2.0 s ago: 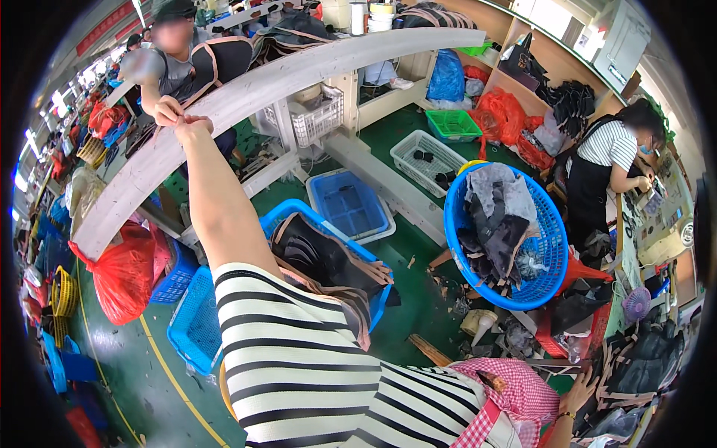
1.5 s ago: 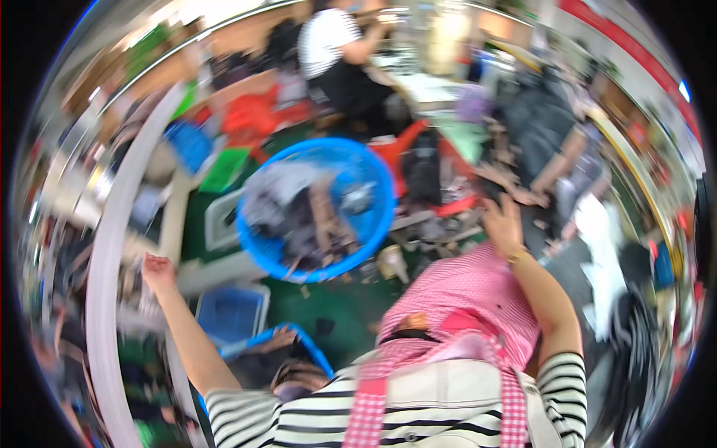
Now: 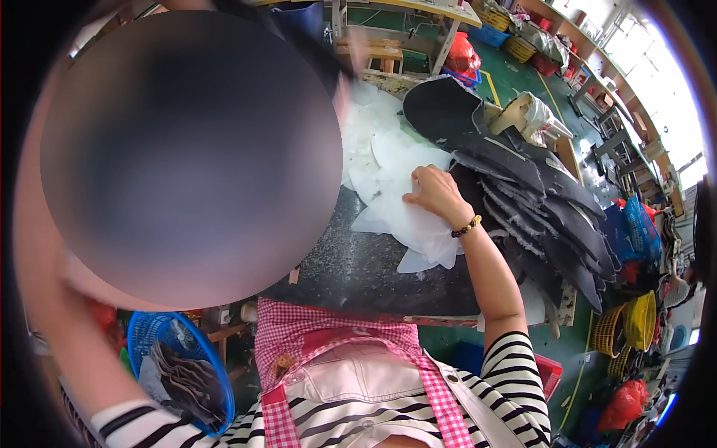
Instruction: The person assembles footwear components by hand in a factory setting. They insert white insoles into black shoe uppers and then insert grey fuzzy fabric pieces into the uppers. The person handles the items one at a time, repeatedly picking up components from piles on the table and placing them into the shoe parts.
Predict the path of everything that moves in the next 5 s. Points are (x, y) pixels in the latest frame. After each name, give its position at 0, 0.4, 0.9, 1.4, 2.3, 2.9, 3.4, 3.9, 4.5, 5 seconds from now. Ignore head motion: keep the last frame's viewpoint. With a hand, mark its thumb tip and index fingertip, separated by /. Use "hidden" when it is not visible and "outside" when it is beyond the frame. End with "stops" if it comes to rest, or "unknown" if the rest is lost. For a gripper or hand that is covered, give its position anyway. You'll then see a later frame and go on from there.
black shoe upper with tan trim: (213, 168) (275, 213) (290, 221) (290, 221) (290, 221) (290, 221) (290, 221) (290, 221) (335, 255) (339, 277)
white crescent insert: hidden hidden hidden hidden (428, 227) (339, 259) (330, 272) (392, 243) stops
white notched insert: hidden hidden hidden hidden hidden hidden hidden hidden (349, 174) (319, 250)
left hand: (186, 12)/outside (343, 201)/(362, 190) (423, 232)/(425, 224) (438, 245)/(437, 245) (412, 194)/(413, 198) (307, 275)/(308, 271) (311, 273)/(310, 277) (263, 261)/(274, 238) (316, 294)/(325, 272) (295, 289)/(303, 268)
right hand: (409, 198)/(419, 183) (405, 194)/(420, 177) (452, 196)/(450, 181) (467, 217)/(466, 198) (455, 213)/(460, 219) (380, 251)/(376, 245) (364, 269)/(368, 261) (381, 247)/(393, 220) (354, 192)/(345, 166) (338, 249)/(357, 226)

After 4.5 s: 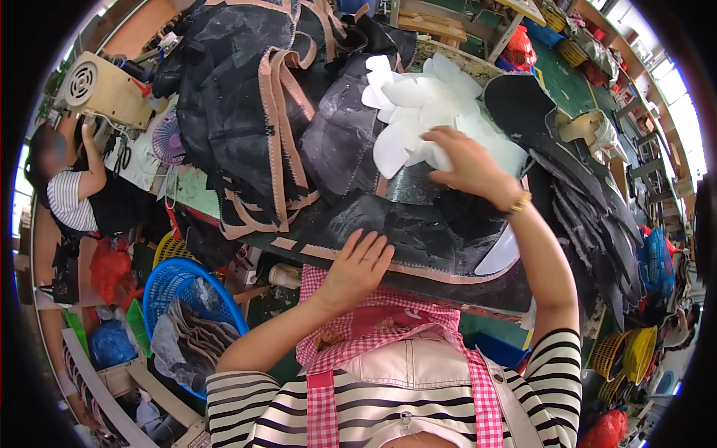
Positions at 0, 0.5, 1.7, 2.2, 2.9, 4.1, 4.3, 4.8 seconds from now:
black shoe upper with tan trim: (403, 233) (428, 260) (423, 239) (409, 257) (417, 212) (372, 337) (393, 386) (421, 329)
white notched insert: (431, 151) (408, 229) (392, 247) hidden hidden hidden hidden hidden
grey fuzzy lining with black backing: (532, 118) (532, 118) (532, 118) (532, 118) (524, 102) (492, 81) (408, 236) (432, 206)
left hand: (378, 271)/(391, 249) (376, 268)/(384, 246) (359, 282)/(364, 271) (365, 270)/(369, 232) (388, 272)/(387, 222) (394, 310)/(385, 297) (403, 376)/(420, 354) (457, 283)/(430, 270)
right hand: (435, 170)/(429, 141) (433, 232)/(453, 210) (394, 279)/(388, 258) (408, 266)/(404, 254) (493, 168)/(486, 142) (543, 136)/(528, 110) (449, 263)/(427, 237) (497, 295)/(498, 309)

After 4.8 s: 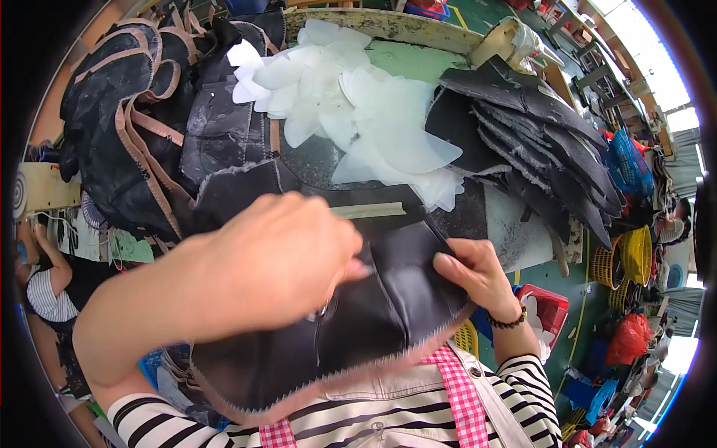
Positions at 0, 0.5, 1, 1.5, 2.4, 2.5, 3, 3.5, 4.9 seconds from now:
black shoe upper with tan trim: (342, 325) (339, 249) (332, 247) (340, 307) (360, 307) (352, 301) (328, 291) (375, 276) (350, 268)
grey fuzzy lining with black backing: (297, 190) (260, 184) (250, 188) (284, 208) (352, 256) (357, 136) (304, 157) (313, 182) (288, 182)
left hand: (355, 268)/(320, 262) (348, 216)/(326, 216) (355, 215)/(330, 211) (322, 305)/(295, 273) (305, 305)/(277, 288) (310, 297)/(281, 279) (269, 378)/(263, 206) (313, 270)/(307, 239) (295, 269)/(279, 268)
right hand: (429, 261)/(440, 273) (405, 225)/(428, 239) (383, 213)/(381, 186) (416, 277)/(389, 260) (379, 263)/(357, 260) (353, 275)/(330, 264) (362, 259)/(363, 226) (390, 282)/(404, 235) (393, 274)/(400, 248)

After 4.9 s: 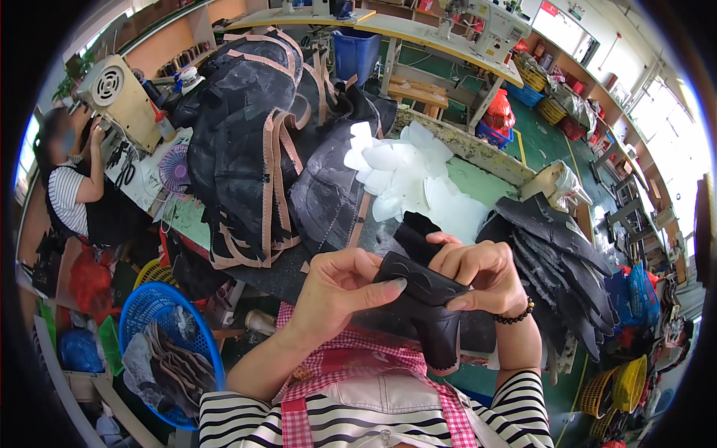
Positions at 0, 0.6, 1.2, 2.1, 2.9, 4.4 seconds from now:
black shoe upper with tan trim: (428, 300) (422, 324) (394, 334) (392, 324) (425, 323) (392, 278)
grey fuzzy lining with black backing: (414, 237) (412, 267) (405, 272) (416, 261) (437, 264) hidden
left hand: (393, 291)/(383, 287) (404, 334)/(397, 330) (393, 356)/(402, 318) (356, 298)/(350, 284) (409, 298)/(396, 282) (371, 322)/(383, 303)
right hand: (450, 312)/(459, 297) (414, 334)/(457, 322) (410, 361)/(444, 342) (415, 313)/(448, 296) (451, 324)/(444, 297) (403, 322)/(394, 301)

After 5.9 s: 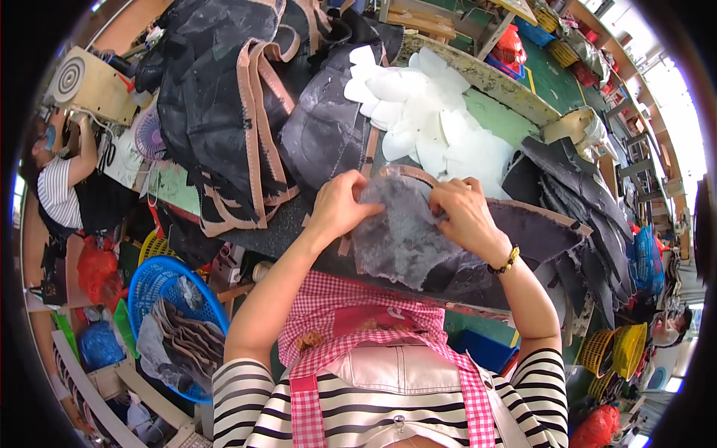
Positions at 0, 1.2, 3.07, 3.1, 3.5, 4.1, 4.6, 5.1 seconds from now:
black shoe upper with tan trim: (431, 196) (425, 242) (403, 252) (408, 253) (391, 231) (388, 223) (382, 217) (370, 210)
grey fuzzy lining with black backing: (448, 241) (428, 275) (437, 227) (438, 226) (432, 220) (445, 214) (434, 229) (432, 220)
left hand: (375, 216)/(358, 178) (370, 270)/(362, 257) (395, 261)/(410, 249) (395, 262)/(411, 249) (419, 271)/(433, 252) (414, 267)/(433, 254) (421, 227)/(416, 224) (405, 219)/(400, 214)
right hand: (444, 220)/(440, 207) (422, 261)/(429, 241) (461, 304)/(468, 261) (459, 303)/(468, 261) (441, 265)/(462, 247) (461, 249)/(465, 253) (438, 283)/(448, 270) (420, 287)/(427, 240)

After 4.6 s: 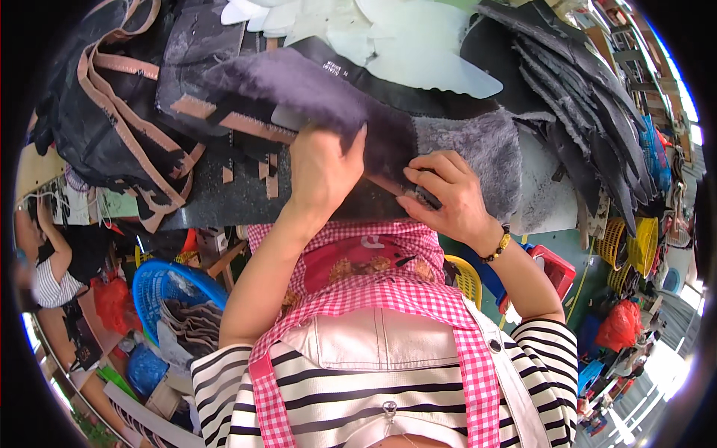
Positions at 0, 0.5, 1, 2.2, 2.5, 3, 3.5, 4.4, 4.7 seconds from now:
black shoe upper with tan trim: (308, 134) (289, 131) (303, 139) (237, 128) (209, 143) (215, 159) (264, 121) (327, 249) (288, 248)
grey fuzzy lining with black backing: (381, 129) (374, 118) (358, 116) (369, 202) (355, 213) (348, 235) hidden hidden hidden
left hand: (362, 131)/(355, 129) (338, 127)/(330, 123) (317, 134)/(285, 131) (282, 122)/(278, 111) (269, 125)/(270, 118) (274, 140)/(277, 135) unknown
right hand: (407, 196)/(415, 177) (385, 205)/(374, 145) (357, 204)/(347, 124) (213, 105)/(187, 33) (150, 138)/(70, 72) (141, 109)/(119, 65) (569, 18)/outside (359, 268)/(383, 224) (401, 53)/(398, 78)

